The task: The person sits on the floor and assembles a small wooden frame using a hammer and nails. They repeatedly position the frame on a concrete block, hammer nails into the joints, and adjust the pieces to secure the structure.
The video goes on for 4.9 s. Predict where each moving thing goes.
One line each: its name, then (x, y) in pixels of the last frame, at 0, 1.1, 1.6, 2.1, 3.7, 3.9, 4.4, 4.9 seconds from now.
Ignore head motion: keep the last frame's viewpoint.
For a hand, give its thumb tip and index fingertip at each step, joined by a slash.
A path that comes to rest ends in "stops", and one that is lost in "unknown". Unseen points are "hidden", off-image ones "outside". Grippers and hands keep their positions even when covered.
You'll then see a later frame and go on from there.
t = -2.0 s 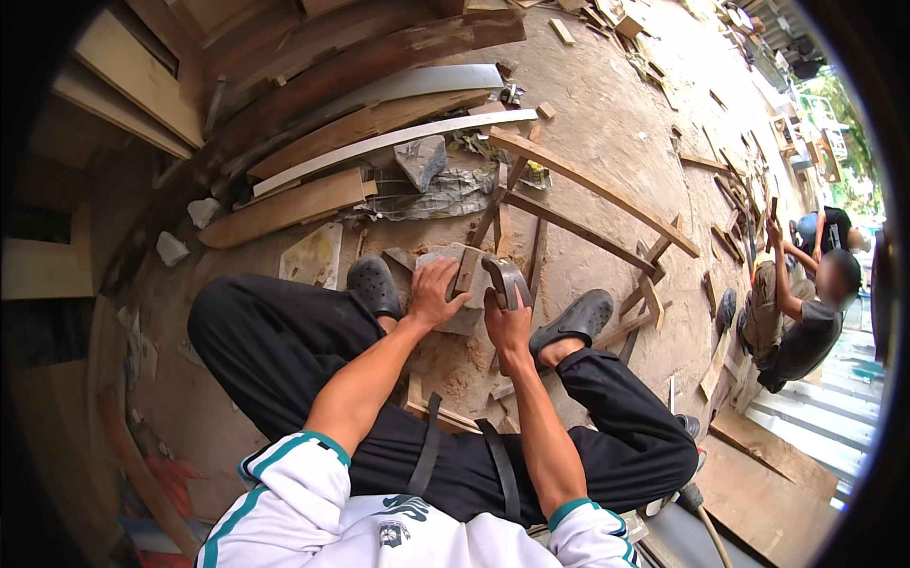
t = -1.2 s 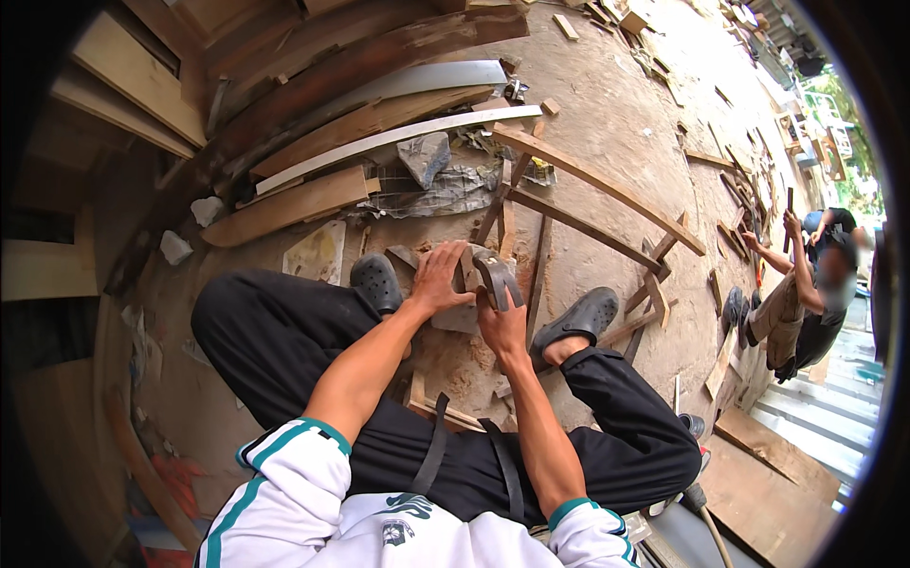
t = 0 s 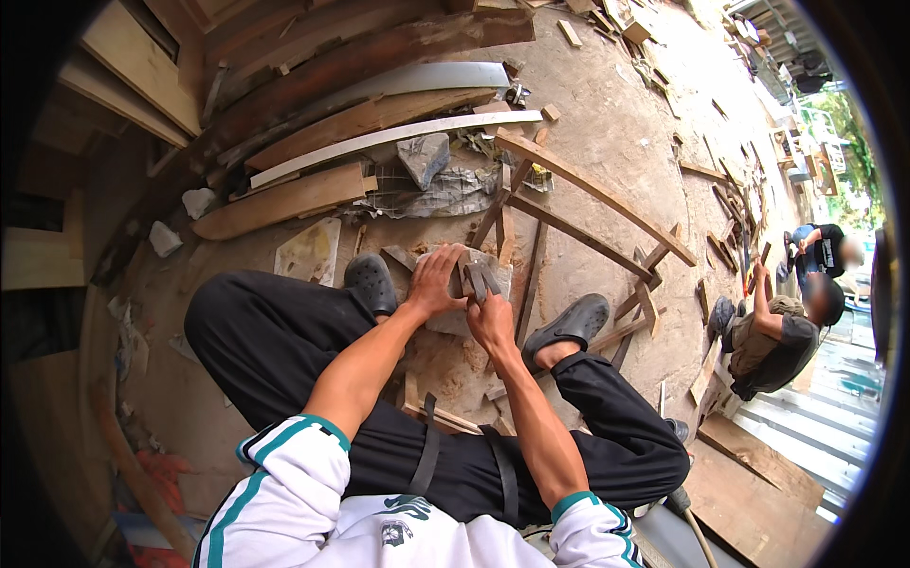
claw hammer with wooden handle: (482, 284) (502, 287) (484, 292) (521, 311) (517, 349) (513, 356) stops
small wooden block: (458, 278) (465, 278) (466, 270) (463, 256) (542, 246) (583, 301) (561, 306) (579, 295)
left hand: (467, 299)/(459, 245) (468, 300)/(457, 245) (472, 301)/(462, 245) (477, 267)/(462, 242) (557, 268)/(541, 227) (585, 312)/(588, 266) (563, 232)/(554, 217) (505, 176)/(470, 182)
right hand: (476, 296)/(478, 278) (481, 290)/(484, 279) (474, 305)/(480, 292) (502, 313)/(505, 321) (516, 333)/(525, 337) (604, 302)/(578, 302) (559, 311)/(555, 314) (564, 293)/(563, 301)

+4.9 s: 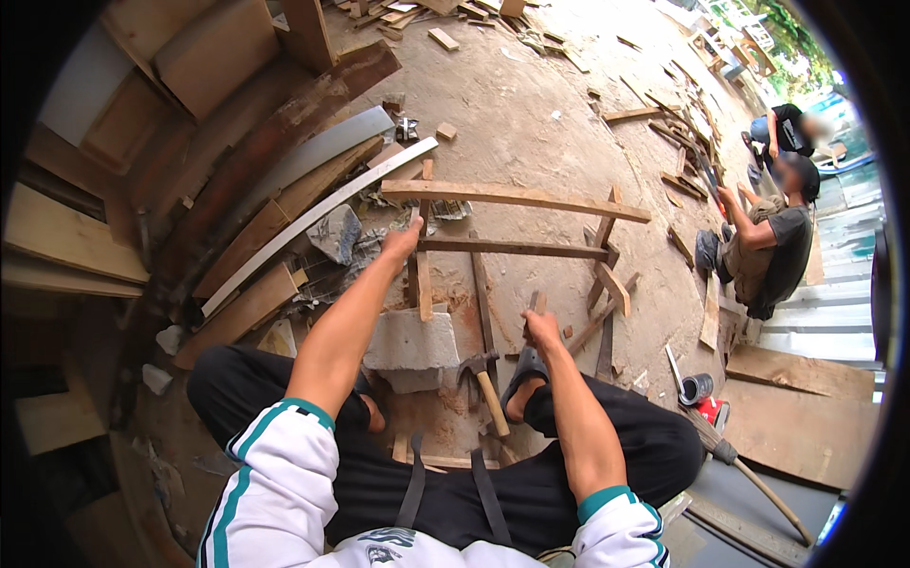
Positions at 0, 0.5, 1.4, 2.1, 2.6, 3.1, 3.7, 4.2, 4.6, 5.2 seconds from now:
small wooden block: (536, 307) (447, 290) (437, 335) (529, 217) (528, 249) (533, 264) (526, 265) (524, 258) (521, 253) (507, 260)
wooden frame with two long rails: (515, 247) (510, 252) (531, 271) (525, 268) (525, 275) stops
left hand: (419, 220)/(393, 237) (426, 227)/(419, 235) (436, 258)/(423, 230) (436, 265)/(421, 236) (436, 266)/(415, 246) (435, 300)/(412, 281) (437, 336)/(419, 309) (440, 333)/(422, 308) (439, 332)/(419, 310) (431, 330)/(412, 311)
right hand: (521, 311)/(523, 318) (425, 300)/(435, 302) (430, 339)/(443, 329) (517, 237)/(539, 220) (521, 262)/(537, 246) (527, 273)/(538, 259) (520, 277)/(534, 261) (516, 272)/(534, 254) (513, 271)/(533, 253) (502, 273)/(522, 251)

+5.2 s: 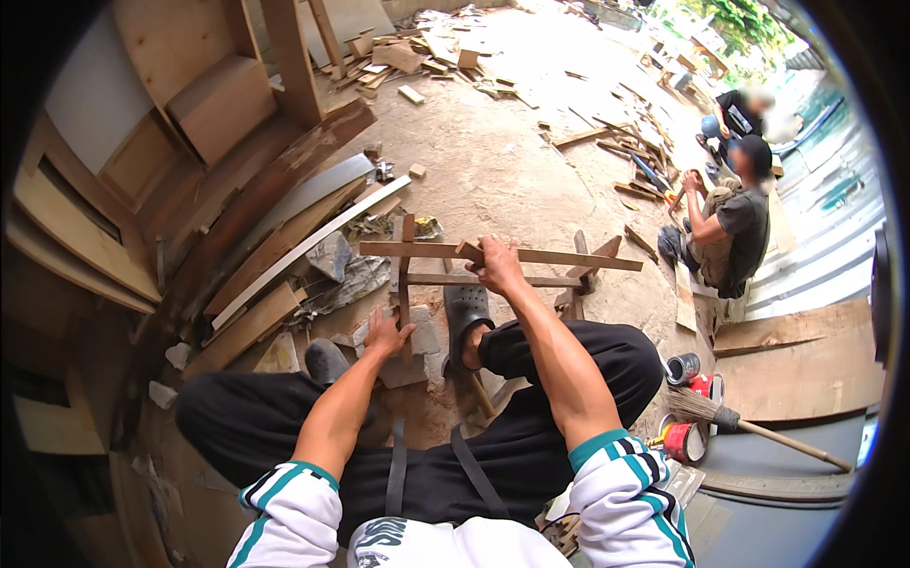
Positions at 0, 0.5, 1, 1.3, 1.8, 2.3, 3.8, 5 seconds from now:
small wooden block: (471, 254) (475, 253) (476, 254) (475, 254) (479, 257) (479, 261) (483, 261) (407, 319)
right hand: (468, 265)/(482, 246) (472, 267)/(484, 244) (472, 266)/(486, 248) (470, 266)/(484, 247) (475, 267)/(487, 241) (475, 269)/(489, 246) (480, 271)/(491, 250) (405, 312)/(416, 313)

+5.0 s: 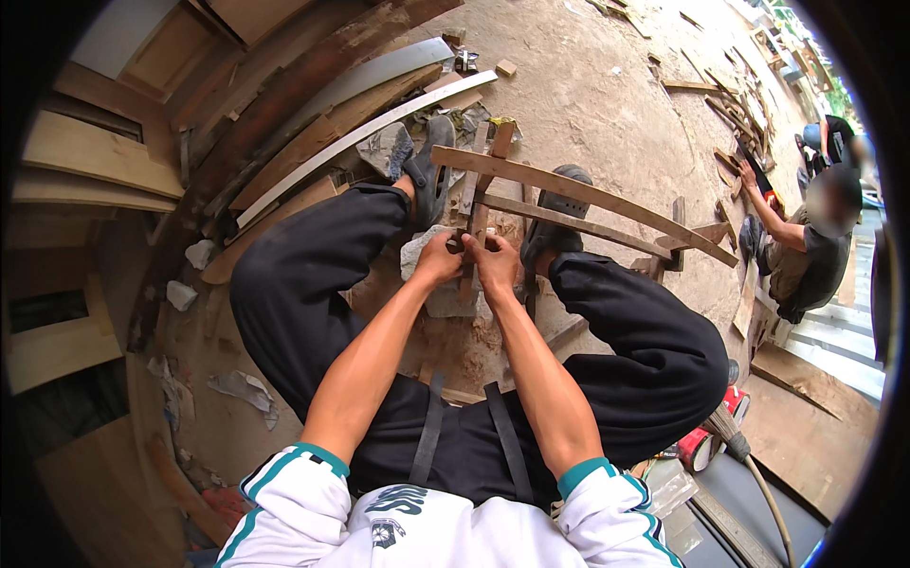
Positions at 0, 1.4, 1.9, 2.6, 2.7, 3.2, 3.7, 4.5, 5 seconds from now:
claw hammer with wooden handle: hidden hidden hidden hidden hidden (521, 310) (517, 309) (499, 244) (497, 245)
left hand: (466, 256)/(464, 244) (470, 239)/(473, 246) (469, 236)/(471, 248) (471, 234)/(469, 246) (471, 235)/(468, 243) (471, 235)/(464, 228) stops
right hand: (467, 238)/(478, 240) (476, 246)/(475, 233) (474, 246)/(476, 232) (475, 245)/(482, 230) (475, 246)/(481, 230) (531, 309)/(545, 301) (507, 319)/(522, 316) (479, 249)/(489, 241) (477, 247)/(487, 241)

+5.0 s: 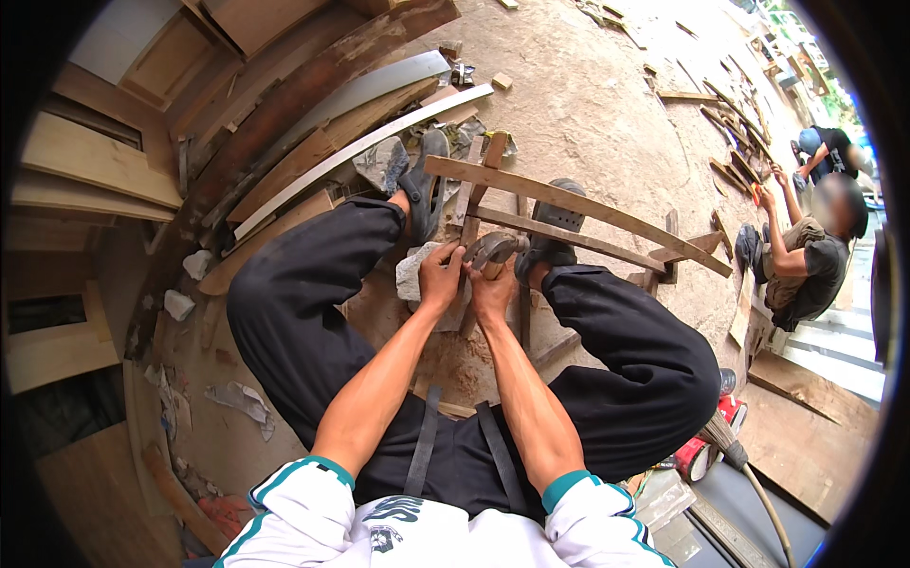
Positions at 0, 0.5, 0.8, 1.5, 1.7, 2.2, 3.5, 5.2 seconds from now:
claw hammer with wooden handle: (492, 260) (501, 253) (501, 250) (499, 248) (505, 247) (509, 252) (497, 252) (528, 258)
left hand: (461, 250)/(456, 241) (463, 247)/(458, 246) (461, 245)/(460, 250) (465, 248)/(458, 237) (477, 252)/(462, 240) (474, 249)/(461, 243) (480, 252)/(464, 235) (483, 247)/(461, 236)
right hand: (472, 262)/(482, 255) (476, 256)/(484, 254) (475, 252)/(479, 252) (474, 252)/(480, 248) (480, 250)/(485, 252) (485, 256)/(490, 259) (476, 258)/(480, 258) (509, 264)/(519, 256)

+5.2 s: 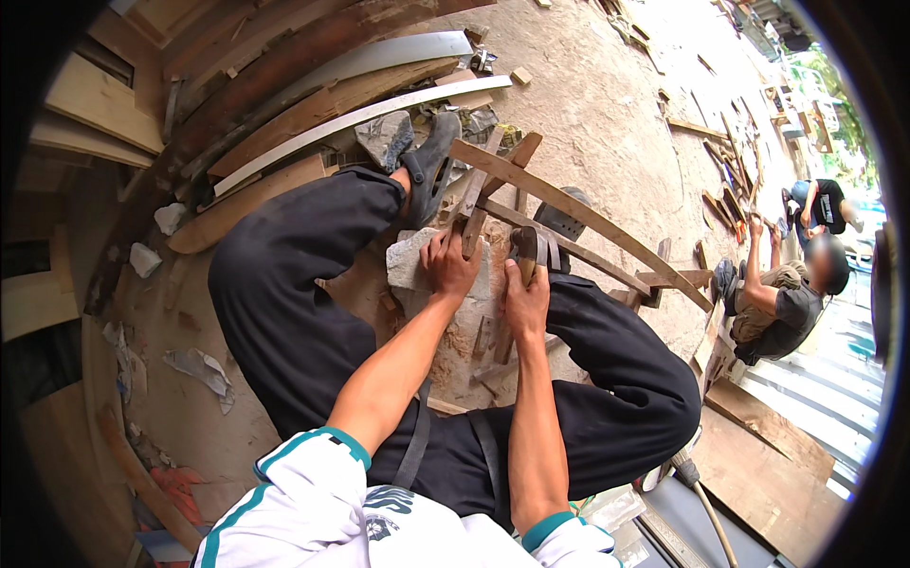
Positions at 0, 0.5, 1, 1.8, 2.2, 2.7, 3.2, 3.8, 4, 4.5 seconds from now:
claw hammer with wooden handle: (528, 260) (520, 266) (509, 267) (587, 210) (571, 230) (565, 232) (563, 230) (566, 238) (565, 234) (538, 272)
right hand: (509, 264)/(518, 257) (502, 267)/(512, 260) (489, 271)/(498, 266) (574, 195)/(585, 192) (565, 220)/(581, 220) (564, 227)/(576, 223) (563, 224)/(574, 223) (556, 226)/(567, 226) (555, 227)/(565, 221) (511, 259)/(523, 244)

